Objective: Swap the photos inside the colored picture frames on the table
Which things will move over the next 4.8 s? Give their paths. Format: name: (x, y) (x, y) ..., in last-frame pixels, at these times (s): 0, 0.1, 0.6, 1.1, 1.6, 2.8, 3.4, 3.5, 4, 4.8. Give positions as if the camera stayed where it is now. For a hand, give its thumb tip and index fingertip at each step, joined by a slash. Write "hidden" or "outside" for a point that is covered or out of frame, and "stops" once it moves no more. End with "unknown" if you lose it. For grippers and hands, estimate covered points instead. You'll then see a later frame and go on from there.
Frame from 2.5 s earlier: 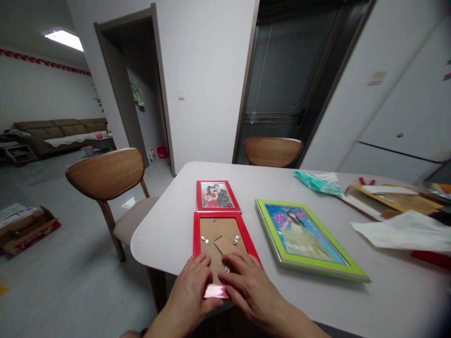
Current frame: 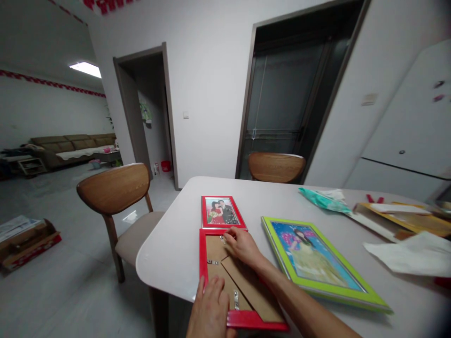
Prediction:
red picture frame with purple wedding photo: (233, 273) (233, 273) (255, 253) (325, 252) (318, 255) stops
red picture frame for red-dress couple photo: (221, 211) (221, 211) (221, 211) (221, 211) (225, 211) (217, 254) (224, 261) stops
brown backing board with stand: hidden hidden hidden hidden hidden (217, 251) (224, 258) (225, 258) (223, 256) (224, 260)
left hand: outside/(230, 301) (229, 331)/(232, 302) (269, 293)/(244, 259) (307, 283)/(298, 261) (240, 241)/(232, 222) (202, 276)/(188, 251) (209, 303)/(207, 272) (214, 305)/(213, 273) (214, 307)/(214, 296) (213, 306)/(214, 294)
right hand: (228, 234)/(226, 236) (240, 234)/(236, 232) (267, 252)/(254, 244) (337, 242)/(327, 234) (301, 244)/(291, 233) (225, 266)/(221, 249) (234, 283)/(220, 271) (233, 286)/(220, 278) (216, 262)/(211, 260) (221, 233)/(220, 235)

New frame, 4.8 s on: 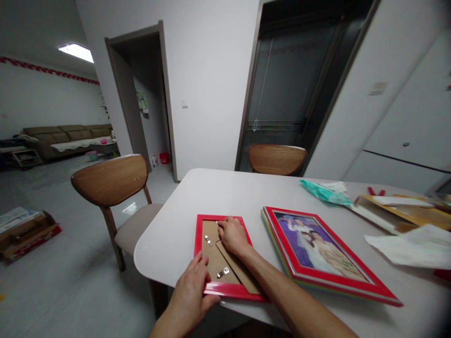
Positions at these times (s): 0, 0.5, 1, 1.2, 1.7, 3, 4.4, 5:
red picture frame for red-dress couple photo: (226, 253) (229, 255) (228, 255) (229, 256) (236, 261) (238, 256) (235, 264) (235, 264)
brown backing board with stand: (225, 253) (228, 254) (228, 253) (229, 254) (228, 249) (165, 251) stops
photo of couple in red dress and dark suit: hidden hidden hidden hidden hidden (232, 249) (197, 258) (209, 233)
left hand: (213, 298)/(214, 285) (214, 297)/(214, 283) (213, 297)/(211, 285) (213, 298)/(212, 284) (212, 270)/(206, 244) (220, 271)/(214, 241) (191, 293)/(200, 263) (189, 246)/(189, 233)
right hand: (221, 225)/(220, 227) (239, 241)/(231, 231) (243, 242)/(237, 241) (235, 247)/(233, 242) (236, 251)/(228, 236) (251, 239)/(252, 218) (243, 254)/(239, 239) (224, 239)/(216, 237)

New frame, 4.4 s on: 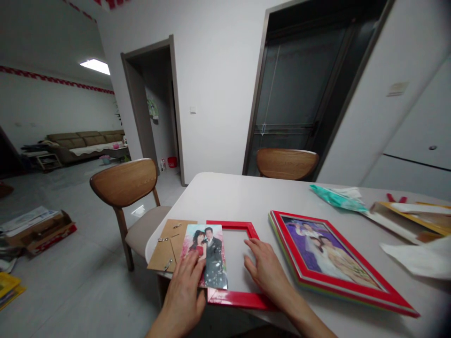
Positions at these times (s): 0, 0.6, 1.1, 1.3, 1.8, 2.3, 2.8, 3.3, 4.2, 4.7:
brown backing board with stand: (173, 246) (173, 246) (173, 246) (173, 246) (173, 246) (176, 247) (212, 250) (234, 253) stops
photo of couple in red dress and dark suit: (204, 255) (215, 232) (243, 256) (240, 254) (237, 256) (238, 257) (238, 257) hidden hidden hidden
left hand: (198, 290)/(206, 262) (197, 243)/(197, 232) (224, 284)/(221, 257) (228, 294)/(224, 264) (224, 283)/(229, 275) (162, 275)/(165, 257) (199, 279)/(200, 260) (226, 289)/(229, 273) (227, 297)/(224, 281) (225, 299)/(223, 280)
right hand: (249, 256)/(245, 241) (230, 240)/(223, 238) (257, 243)/(245, 229) (254, 241)/(244, 229) (248, 243)/(245, 229) (191, 267)/(193, 251) (230, 271)/(221, 256) (250, 276)/(242, 262) (234, 293)/(230, 288) (250, 252)/(245, 256)

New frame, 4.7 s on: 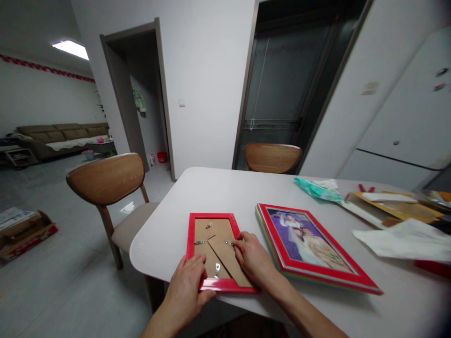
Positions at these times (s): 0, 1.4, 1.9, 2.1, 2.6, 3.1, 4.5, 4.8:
red picture frame with purple wedding photo: (308, 241) (308, 241) (308, 241) (308, 241) (308, 241) (308, 241) (229, 223) (225, 201)
red picture frame for red-dress couple photo: (218, 249) (216, 252) (215, 254) (216, 254) (214, 249) (302, 220) (235, 198) (227, 198)
lime green picture frame: (308, 279) (308, 279) (308, 279) (308, 279) (308, 279) (308, 279) (229, 226) (225, 223)
photo of couple in red dress and dark suit: hidden hidden hidden hidden hidden (358, 210) (244, 190) (233, 188)
left hand: (212, 293)/(210, 275) (212, 298)/(211, 267) (212, 301)/(209, 268) (211, 301)/(209, 265) (208, 291)/(206, 264) (281, 270)/(263, 243) (210, 226)/(206, 205) (201, 216)/(193, 203)
right hand: (236, 245)/(232, 249) (199, 241)/(199, 247) (210, 227)/(209, 229) (210, 222)/(211, 224) (230, 213)/(227, 214) (286, 224)/(278, 208) (244, 202)/(240, 206) (244, 194)/(247, 187)

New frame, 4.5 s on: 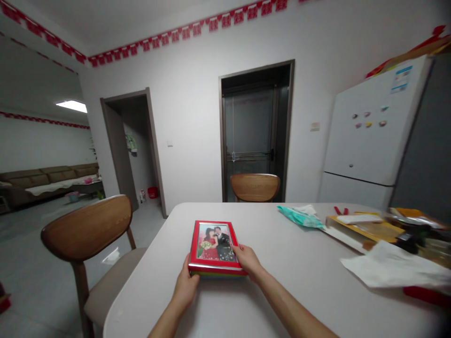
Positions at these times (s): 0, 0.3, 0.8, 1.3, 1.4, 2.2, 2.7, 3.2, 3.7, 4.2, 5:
red picture frame with purple wedding photo: (217, 272) (209, 245) stops
red picture frame for red-dress couple photo: (215, 245) (206, 247) (206, 247) (206, 247) (206, 247) (216, 247) (224, 329) outside outside (220, 337) (221, 337)
lime green picture frame: (217, 276) (205, 276) stops
brown backing board with stand: hidden hidden hidden hidden hidden hidden (220, 326) outside (213, 337) stops
photo of couple in red dress and dark suit: (215, 242) (201, 244) (201, 244) (201, 244) (201, 244) (214, 247) hidden hidden hidden hidden hidden
left hand: (199, 277)/(195, 251) (188, 266)/(181, 250) (210, 243)/(187, 206) (184, 230)/(198, 263) (186, 229)/(200, 263) (203, 272)/(199, 260) (200, 308)/(204, 279) (193, 336)/(193, 303) (184, 336)/(182, 302) (187, 337)/(186, 306) (187, 336)/(186, 305)
right hand: (231, 244)/(228, 249) (230, 235)/(232, 226) (210, 242)/(218, 203) (220, 229)/(221, 262) (216, 227)/(218, 260) (238, 250)/(235, 252) unknown

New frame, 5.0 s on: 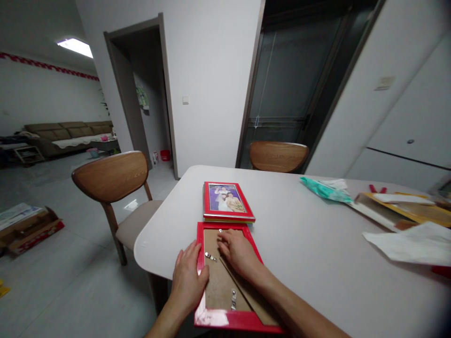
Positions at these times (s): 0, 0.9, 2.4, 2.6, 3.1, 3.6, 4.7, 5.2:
red picture frame for red-dress couple photo: (233, 270) (230, 270) (239, 272) (246, 275) (252, 272) stops
brown backing board with stand: (231, 269) (229, 270) (174, 257) (178, 260) stops
photo of couple in red dress and dark suit: hidden hidden (238, 268) (245, 270) (244, 258) (207, 263) (204, 233) (267, 271)
left hand: (202, 265)/(202, 244) (203, 261)/(202, 244) (162, 242)/(161, 245) (168, 246)/(164, 235) (259, 301)/(264, 264) (185, 283)/(181, 261) (193, 260)/(194, 244) (231, 283)/(225, 257)
right hand: (220, 242)/(217, 241) (242, 303)/(227, 294) (263, 258)/(255, 240) (269, 256)/(263, 236) (269, 244)/(268, 226) (278, 254)/(274, 244) (249, 262)/(240, 255) (280, 247)/(268, 235)

